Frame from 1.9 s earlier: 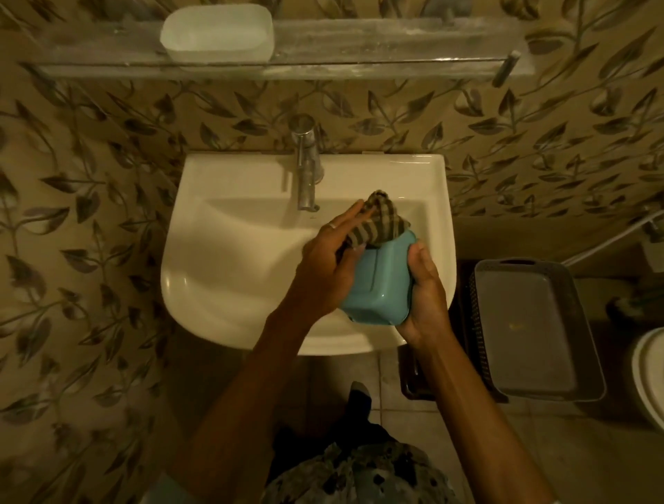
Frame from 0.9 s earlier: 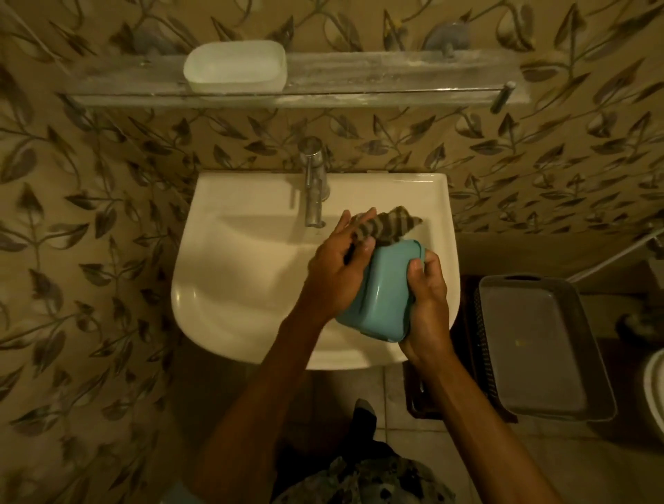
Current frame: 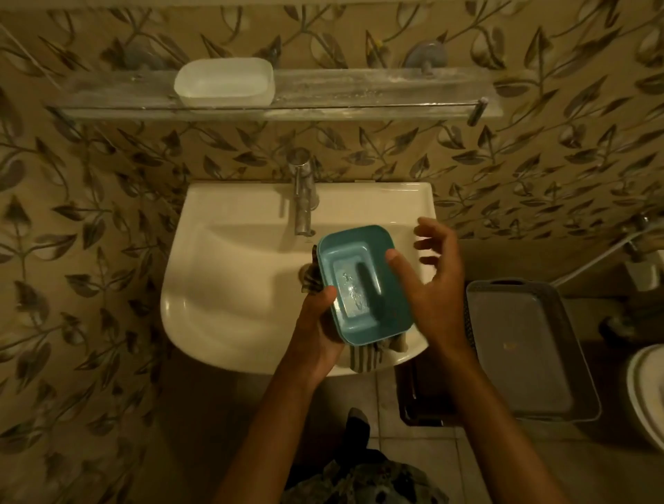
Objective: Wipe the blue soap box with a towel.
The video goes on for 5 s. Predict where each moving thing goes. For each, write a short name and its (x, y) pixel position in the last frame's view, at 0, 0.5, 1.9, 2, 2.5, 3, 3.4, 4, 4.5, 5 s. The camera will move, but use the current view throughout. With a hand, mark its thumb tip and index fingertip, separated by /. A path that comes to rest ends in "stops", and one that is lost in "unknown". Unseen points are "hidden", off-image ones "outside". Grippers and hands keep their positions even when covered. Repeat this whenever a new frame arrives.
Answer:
blue soap box: (364, 284) (370, 292) (399, 282) (396, 283) (407, 267) (395, 272) (396, 251) (388, 298) (398, 299) (400, 305)
checkered towel: (358, 351) (311, 276) (381, 271) (380, 266) (387, 290) (362, 281) (396, 292) (366, 294) (372, 322) (361, 300)
left hand: (346, 286)/(363, 267) (337, 275)/(335, 267) (379, 315)/(407, 300) (386, 312)/(401, 287) (397, 309)/(405, 316) (365, 226)/(400, 233) (388, 303)/(404, 293) (321, 303)/(356, 299) (355, 302)/(374, 297) (354, 269)/(390, 268)
right hand: (392, 249)/(407, 225) (408, 278)/(379, 258) (423, 263)/(382, 259) (417, 269)/(378, 263) (438, 249)/(407, 236) (395, 249)/(392, 223) (424, 228)/(390, 225) (397, 263)/(368, 273) (423, 280)/(396, 268) (408, 311)/(409, 256)

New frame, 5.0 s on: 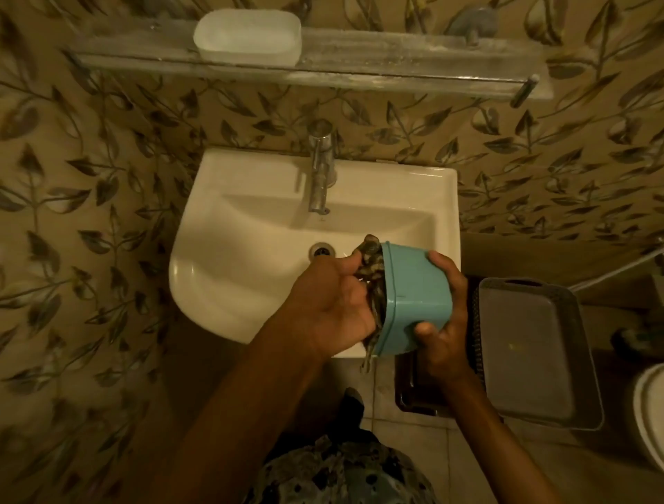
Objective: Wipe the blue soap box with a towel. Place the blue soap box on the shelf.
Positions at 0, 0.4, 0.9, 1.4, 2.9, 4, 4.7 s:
blue soap box: (412, 296) (399, 304) (405, 303) (385, 326) (407, 286) (360, 164) outside
checkered towel: (371, 286) (359, 297) (401, 290) (367, 353) (293, 155) (284, 160) (284, 160)
left hand: (368, 253)/(406, 256) (355, 257)/(389, 258) (407, 300)/(423, 320) (345, 349)/(361, 349) (287, 157)/(291, 157) (321, 171)/(317, 143) outside
right hand: (421, 303)/(428, 246) (409, 304)/(413, 257) (438, 275)/(403, 259) (405, 278)/(363, 298) (451, 261)/(418, 252) (392, 187)/(415, 141) (401, 37)/outside

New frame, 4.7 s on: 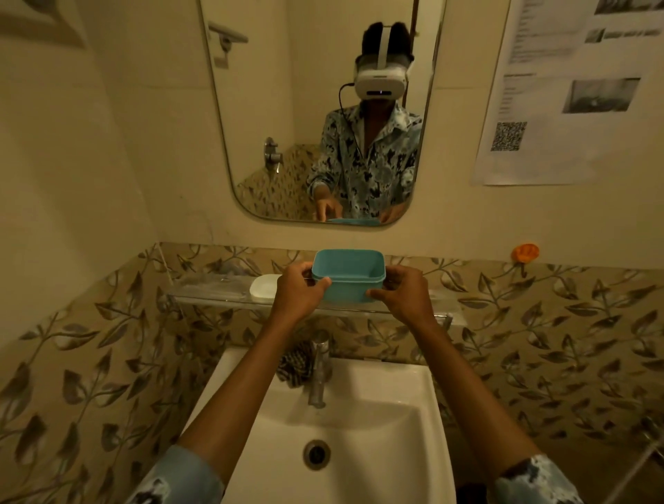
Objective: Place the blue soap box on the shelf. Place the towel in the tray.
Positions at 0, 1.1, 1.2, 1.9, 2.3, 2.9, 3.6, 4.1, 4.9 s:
checkered towel: (296, 364) (296, 364) (296, 364) (298, 354) (257, 445) (375, 428) outside outside outside
left hand: (328, 278)/(321, 265) (285, 388)/(285, 377) (289, 391)/(281, 372) (282, 332)/(288, 336) (307, 343)/(321, 347) (328, 420)/(331, 423) (423, 413)/(434, 432) (463, 441)/(509, 480) (475, 373)/(505, 430)
right hand: (368, 295)/(373, 271) (374, 366)/(375, 347) (369, 400)/(370, 383) (353, 403)/(353, 395) (303, 369)/(298, 330) (405, 375)/(416, 385) (496, 459)/outside outside outside

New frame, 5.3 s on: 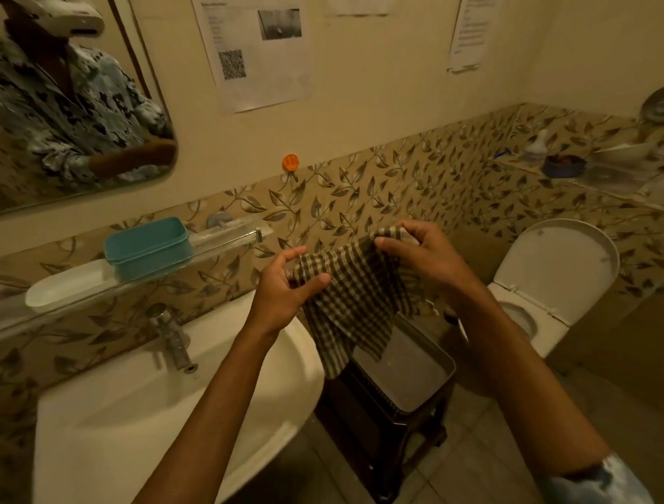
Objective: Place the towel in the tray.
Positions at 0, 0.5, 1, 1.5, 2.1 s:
checkered towel: (356, 298) (401, 317) (393, 308) (383, 306) (398, 360)
left hand: (330, 277)/(310, 248) (370, 301)/(364, 292) (370, 305)/(372, 303) (361, 302)/(362, 302) (406, 407)/(410, 408)
right hand: (379, 237)/(375, 243) (420, 277)/(426, 274) (418, 296)/(415, 295) (402, 289)/(399, 291) (443, 376)/(432, 370)

